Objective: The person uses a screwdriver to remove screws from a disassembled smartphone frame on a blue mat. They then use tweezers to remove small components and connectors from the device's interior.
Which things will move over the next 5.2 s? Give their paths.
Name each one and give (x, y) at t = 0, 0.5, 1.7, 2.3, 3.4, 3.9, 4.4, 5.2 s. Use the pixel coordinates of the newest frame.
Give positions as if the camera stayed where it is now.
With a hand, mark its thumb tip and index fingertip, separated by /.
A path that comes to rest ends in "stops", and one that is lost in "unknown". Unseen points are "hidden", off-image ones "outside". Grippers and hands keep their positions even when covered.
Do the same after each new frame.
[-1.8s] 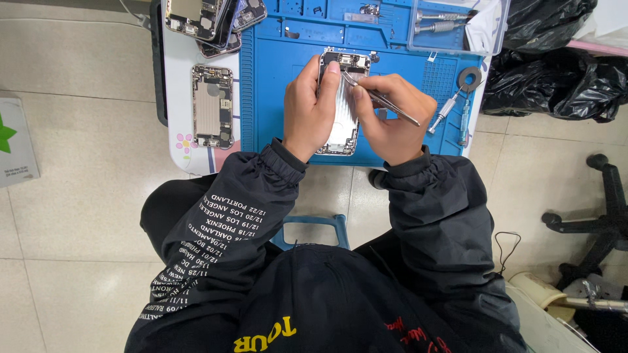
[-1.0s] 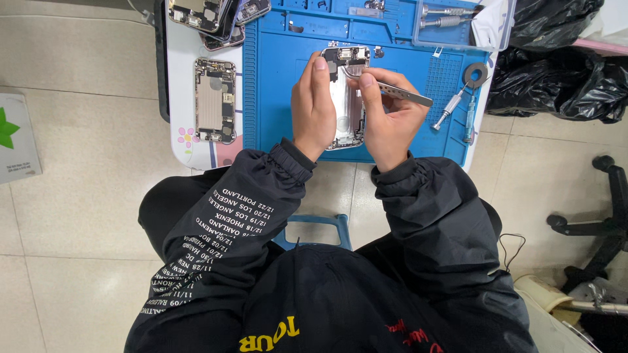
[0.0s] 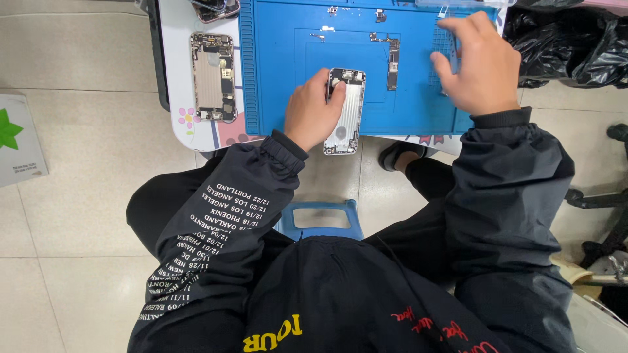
silver smartphone frame: (344, 112) (342, 108) (343, 95) stops
curved metal tweezers: (454, 49) (437, 72) (431, 51) stops
silver precision screwdriver: hidden hidden (460, 70) (477, 26) (379, 45) (370, 50) (371, 49) (364, 57)
left hand: (341, 83)/(325, 98) (341, 83)/(337, 65) (340, 73)/(330, 52) (353, 111)/(332, 69) (356, 108)/(335, 64) stops
right hand: (435, 53)/(442, 23) (420, 98)/(430, 41) (453, 70)/(480, 79) (478, 35)/(482, 37) (363, 42)/(370, 42) (355, 48)/(362, 49) (355, 47)/(363, 50) (360, 57)/(358, 47)

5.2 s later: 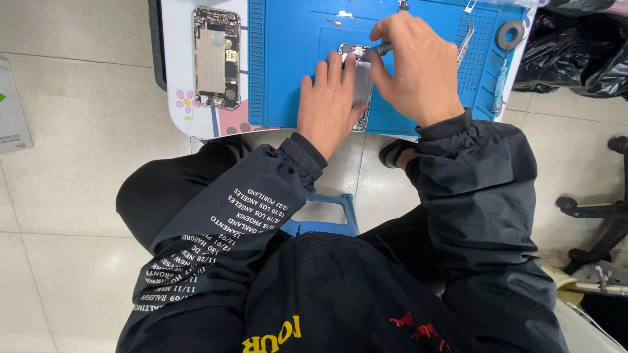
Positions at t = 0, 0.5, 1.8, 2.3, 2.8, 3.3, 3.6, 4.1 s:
silver precision screwdriver: (382, 49) (380, 51) (378, 51) (380, 51) (414, 42) (496, 40) (525, 38) (538, 36)
left hand: (364, 104)/(348, 55) (364, 103)/(347, 54) (364, 103)/(347, 55) (364, 103)/(347, 56) (354, 83)/(345, 49) (325, 66)/(340, 50) (320, 67)/(339, 51) (325, 64)/(339, 48)
right hand: (378, 49)/(377, 38) (362, 48)/(379, 41) (376, 53)/(369, 47) (379, 53)/(373, 45) (390, 37)/(406, 32) (448, 27)/(469, 26) (484, 21)/(497, 21) (526, 32)/(530, 29)

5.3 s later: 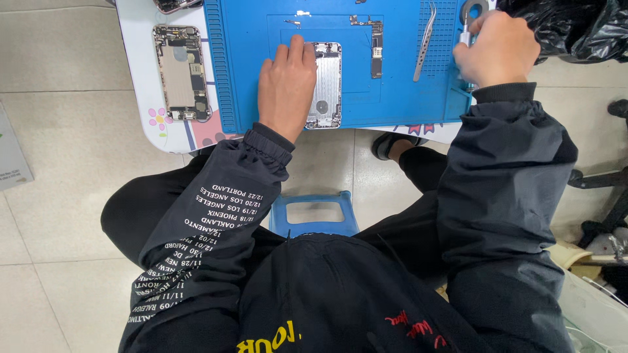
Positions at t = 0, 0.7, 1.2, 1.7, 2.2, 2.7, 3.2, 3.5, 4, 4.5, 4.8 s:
curved metal tweezers: (425, 43) (425, 43) (425, 43) (425, 43) (425, 43) (425, 43) (425, 43) (424, 41) (424, 39) outside (380, 3)
silver precision screwdriver: (465, 41) (451, 49) stops
small black phone component with flex cable: hidden (312, 48) (312, 48) (315, 48) (316, 56) (319, 42) (330, 54) (335, 51) (330, 44) (336, 26) (331, 24)
left hand: (288, 67)/(302, 54) (295, 67)/(306, 51) (292, 68)/(307, 58) (297, 64)/(307, 60) (319, 72)/(303, 46) (309, 62)/(300, 36) (334, 62)/(345, 60) (338, 60)/(348, 53) (330, 49)/(344, 51) (343, 33)/(351, 33) (337, 31)/(346, 26)
right hand: (458, 45)/(473, 30) (442, 43)/(470, 26) (444, 9)/(447, 12) (323, 49)/(325, 45) (329, 51)/(329, 47) (329, 46)/(332, 42) (342, 59)/(338, 58) (397, 16)/(393, 29) (427, 31)/(435, 36) (392, 16)/(387, 7) (365, 11)/(359, 18)

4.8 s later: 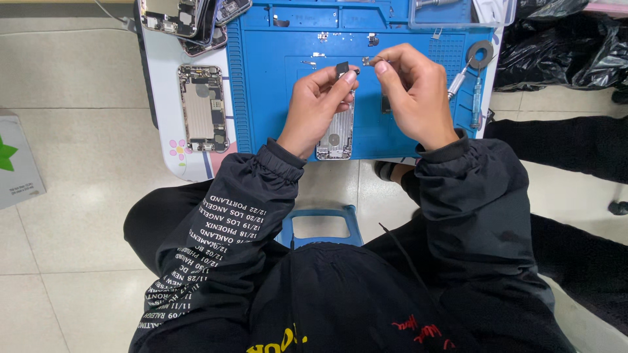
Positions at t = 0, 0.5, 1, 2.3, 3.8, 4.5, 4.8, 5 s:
curved metal tweezers: (396, 76) (385, 90) (383, 89) (386, 90) stops
left hand: (351, 77)/(359, 70) (348, 78)/(358, 74) (348, 78)/(358, 77) (352, 78)/(358, 79) (349, 78)/(355, 87) (340, 77)/(353, 78) stops
right hand: (378, 64)/(372, 67) (364, 77)/(354, 74) stops

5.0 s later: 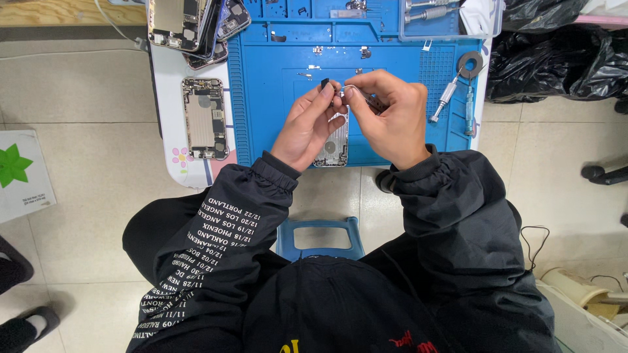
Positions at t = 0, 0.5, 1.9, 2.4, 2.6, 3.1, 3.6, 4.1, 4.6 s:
curved metal tweezers: (373, 100) (373, 102) (370, 105) (372, 103) (374, 99) (388, 71) (382, 62) (391, 72) (385, 97)
right hand: (353, 87)/(344, 86) (353, 87)/(344, 85) (350, 93)/(339, 91) (351, 90)/(342, 90) (356, 86)/(350, 80) (377, 64)/(367, 57) (379, 68)/(371, 71) (372, 71)/(377, 62) (357, 90)/(360, 79)

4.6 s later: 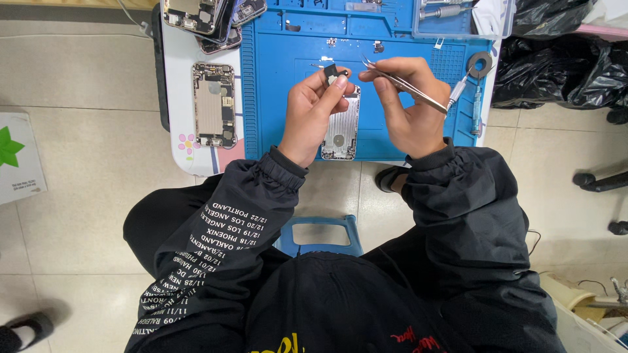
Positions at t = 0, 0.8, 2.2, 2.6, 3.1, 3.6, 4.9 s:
curved metal tweezers: (405, 86) (398, 90) (394, 90) (392, 92) (392, 91) (392, 90) (416, 74)
left hand: (343, 79)/(350, 72) (342, 79)/(349, 73) (341, 80)/(348, 73) (343, 81)/(349, 73) (342, 81)/(348, 73) (343, 82)/(350, 74) (359, 88)/(363, 83)
right hand: (377, 78)/(380, 68) (367, 85)/(364, 80) (365, 85)/(362, 83) (364, 88)/(362, 85) (365, 87)/(362, 83) (365, 85)/(362, 84) (388, 77)/(383, 80)

